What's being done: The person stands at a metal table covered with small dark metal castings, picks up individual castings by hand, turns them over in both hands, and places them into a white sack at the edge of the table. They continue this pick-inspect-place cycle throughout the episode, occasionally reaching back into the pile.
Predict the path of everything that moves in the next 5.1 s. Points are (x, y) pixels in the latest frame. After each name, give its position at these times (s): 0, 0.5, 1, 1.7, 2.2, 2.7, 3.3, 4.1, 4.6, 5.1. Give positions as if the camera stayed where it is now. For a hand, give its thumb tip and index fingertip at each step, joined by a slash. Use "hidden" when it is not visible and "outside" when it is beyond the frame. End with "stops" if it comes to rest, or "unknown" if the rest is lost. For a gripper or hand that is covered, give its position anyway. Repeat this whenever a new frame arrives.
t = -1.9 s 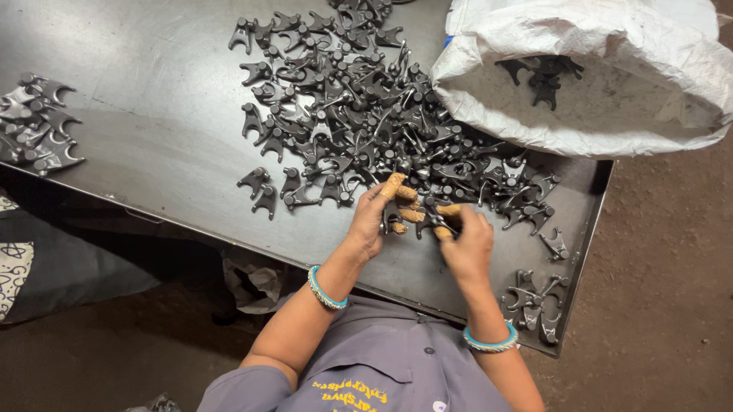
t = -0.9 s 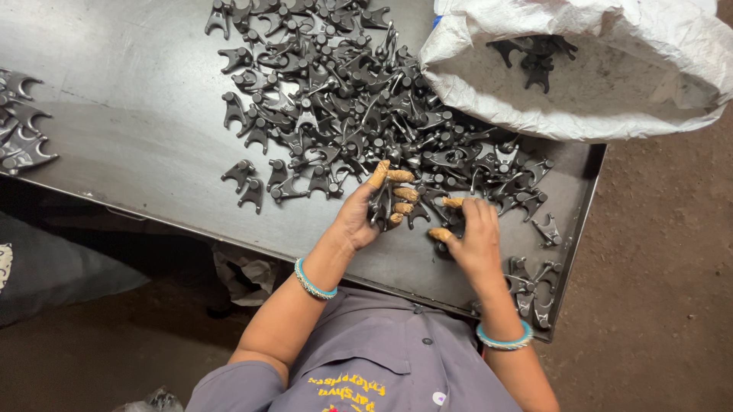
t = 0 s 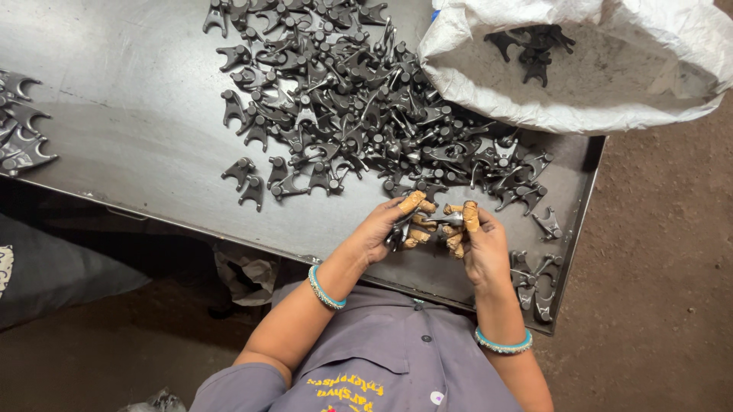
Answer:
handful of dark metal castings: (399, 232) (423, 195) (521, 49) hidden hidden hidden hidden hidden hidden hidden
dark forked metal casting: (448, 220) (425, 190) hidden hidden hidden hidden hidden hidden hidden hidden
dark forked metal casting: hidden (456, 242) (451, 238) (433, 215) (373, 199) (378, 201) hidden hidden hidden hidden
dark forked metal casting: hidden hidden hidden hidden (411, 200) (449, 218) (422, 225) hidden hidden hidden
dark forked metal casting: hidden hidden hidden hidden hidden (431, 190) (431, 190) (457, 217) (449, 216) (447, 208)
handful of dark metal castings: hidden hidden hidden hidden hidden hidden hidden (383, 206) (409, 226) (409, 232)
left hand: (412, 200)/(428, 204) (422, 155)/(445, 171) (504, 65)/(510, 52) (410, 208)/(417, 200) (382, 185)/(387, 182) (402, 197)/(394, 185) (412, 196)/(425, 203) (403, 199)/(397, 187) (426, 211)/(429, 211) (425, 206)/(433, 210)
right hand: (469, 208)/(458, 206) (446, 242)/(458, 225) (444, 249)/(447, 232) (447, 220)/(453, 204) (405, 222)/(417, 193) (450, 226)/(458, 205) (440, 210)/(439, 196) (443, 224)/(460, 206) (474, 215)/(470, 197) (470, 211)/(461, 216)

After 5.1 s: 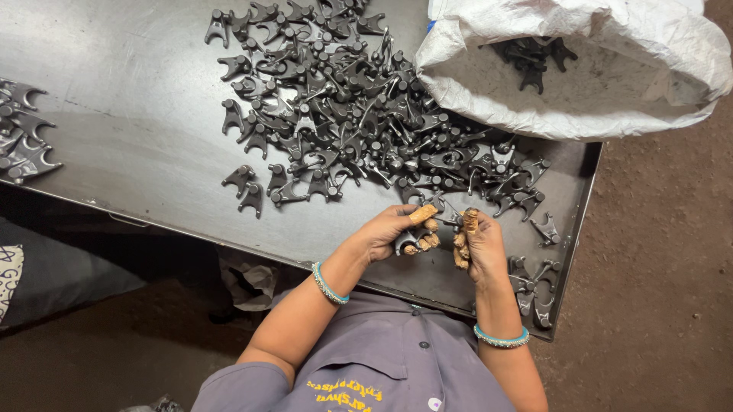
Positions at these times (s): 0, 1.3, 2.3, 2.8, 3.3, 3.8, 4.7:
handful of dark metal castings: (409, 238) (385, 228) (412, 239) (396, 232) (372, 207) (385, 216) (461, 150)
dark forked metal casting: hidden (460, 227) (448, 210) (413, 214) hidden hidden hidden
dark forked metal casting: hidden hidden hidden hidden (422, 204) (448, 220) (467, 144)
left hand: (424, 212)/(433, 215) (405, 216)/(404, 191) (428, 215)/(438, 215) (405, 195)/(428, 206) (370, 175)/(392, 179) (384, 180)/(407, 189) (469, 105)/(477, 114)
right hand: (470, 216)/(460, 221) (462, 236)/(473, 204) (467, 211)/(462, 205) (441, 202)/(438, 195) (413, 215)/(422, 193) (434, 229)/(448, 207) (430, 213)/(448, 184)

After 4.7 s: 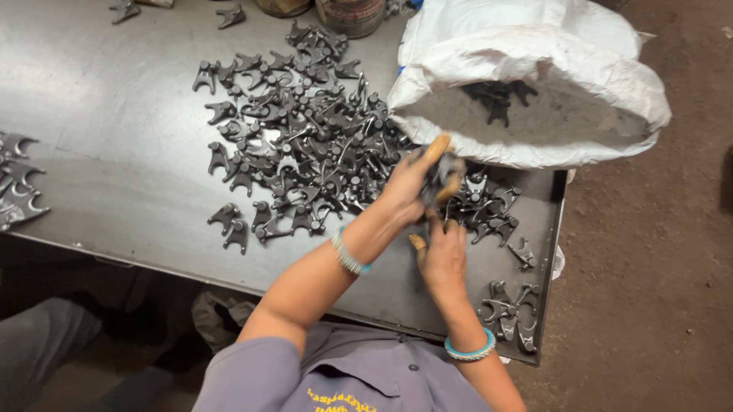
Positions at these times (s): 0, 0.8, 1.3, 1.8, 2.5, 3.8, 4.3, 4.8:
dark forked metal casting: (436, 220) (423, 256) (425, 252) (430, 250) (404, 261) (391, 243) (389, 245) hidden
dark forked metal casting: hidden hidden (356, 222) (356, 222) (356, 222) (425, 248) (422, 248) hidden
left hand: (444, 138)/(452, 146) (448, 189)/(450, 172) (409, 247)/(409, 230) (411, 243)/(411, 240) (395, 230)/(412, 236) (413, 254)/(404, 226) (404, 233)/(409, 234) (375, 212)/(375, 194)
right hand: (415, 241)/(430, 211) (429, 278)/(447, 246) (436, 263)/(441, 238) (446, 247)/(434, 242) (425, 263)/(418, 246) (450, 246)/(439, 231) (444, 240)/(430, 232) (413, 208)/(415, 181)

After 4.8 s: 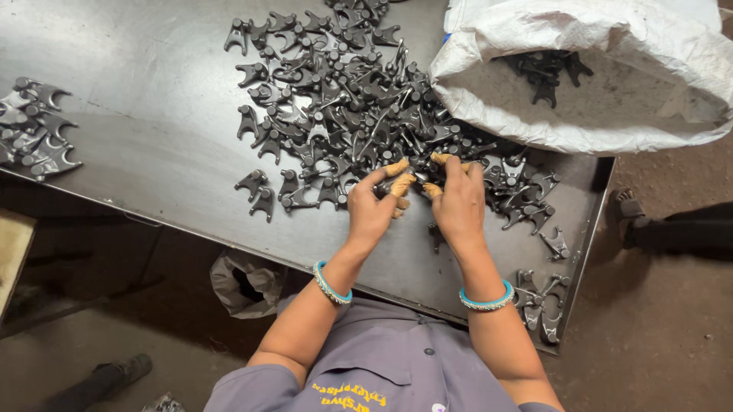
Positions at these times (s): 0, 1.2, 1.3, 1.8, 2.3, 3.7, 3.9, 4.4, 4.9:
dark forked metal casting: (423, 179) (426, 219) (404, 219) hidden hidden hidden hidden hidden hidden
handful of dark metal castings: (387, 192) (406, 232) (396, 226) (401, 227) (412, 244) stops
dark forked metal casting: (436, 237) (436, 237) (436, 237) (457, 236) (425, 235) hidden hidden hidden hidden
dark forked metal casting: hidden hidden hidden hidden (458, 213) (454, 226) (453, 230) (452, 231) (440, 236)
left hand: (400, 190)/(402, 171) (409, 194)/(428, 204) (405, 191)/(421, 195) (411, 205)/(422, 205) (418, 214)/(430, 228) (430, 223)/(435, 223) (430, 224)/(436, 227) (430, 221)/(438, 226) (425, 216)/(435, 227)
right hand: (439, 189)/(444, 161) (448, 219)/(452, 200) (442, 226)/(452, 206) (459, 249)/(470, 226) (457, 231)/(471, 215) (477, 230)/(471, 218) (475, 226)/(461, 220) (481, 229)/(462, 224) (455, 240)/(446, 226)

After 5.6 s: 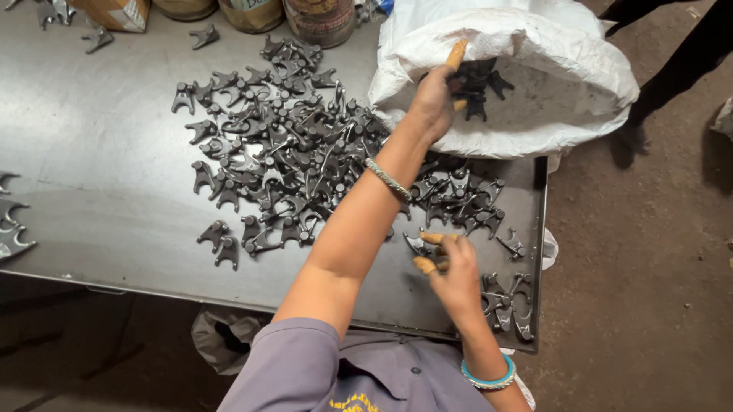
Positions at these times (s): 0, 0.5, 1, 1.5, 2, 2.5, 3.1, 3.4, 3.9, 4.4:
dark forked metal casting: (421, 245) (433, 245) (420, 243) (387, 253) hidden hidden hidden hidden hidden hidden
cluster of dark metal castings: (240, 238) (240, 238) (240, 238) (240, 238) (240, 238) (313, 243) (416, 236) (404, 238) (409, 221) (409, 221)
left hand: (459, 50)/(475, 47) (417, 192)/(414, 175) (403, 241)/(401, 232) (376, 228)/(394, 231) (268, 266)/(206, 217) (312, 271)/(293, 219) (397, 252)/(388, 218) (380, 236)/(378, 217) (394, 247)/(396, 240) (403, 252)/(405, 254)
right hand: (417, 261)/(429, 237) (427, 247)/(435, 229) (439, 234)/(425, 226) (403, 251)/(397, 240) (308, 268)/(286, 231) (348, 262)/(324, 243) (448, 251)/(449, 231) (427, 257)/(425, 235) (439, 259)/(451, 229) (433, 260)/(437, 232)

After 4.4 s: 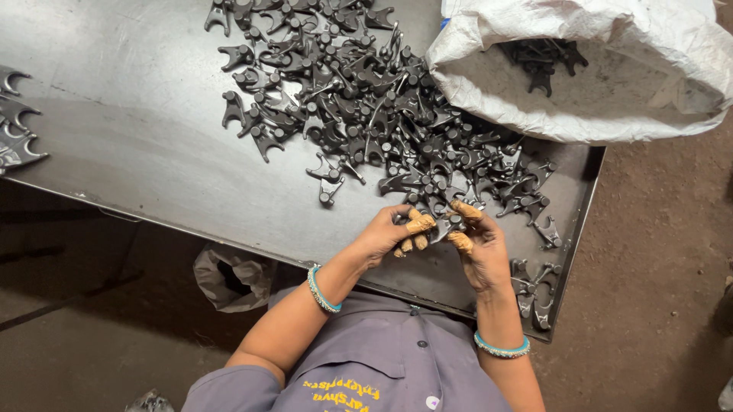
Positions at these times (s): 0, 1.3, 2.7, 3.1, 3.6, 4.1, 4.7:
dark forked metal casting: (446, 224) (405, 221) hidden hidden hidden hidden hidden
handful of dark metal castings: hidden hidden (345, 189) (349, 206) (352, 207) (351, 206) (351, 200)
dark forked metal casting: hidden hidden (390, 211) (405, 201) (386, 186) (384, 185) (390, 182)
left hand: (423, 223)/(425, 225) (424, 220)/(425, 218) (374, 169)/(382, 161) (367, 178)/(378, 172) (366, 175)/(376, 182) (367, 173)/(375, 181) (370, 169)/(378, 167)
right hand: (454, 235)/(462, 208) (450, 241)/(455, 217) (389, 222)/(396, 200) (404, 213)/(413, 187) (396, 202)/(401, 184) (398, 197)/(403, 190) (399, 199)/(407, 188)

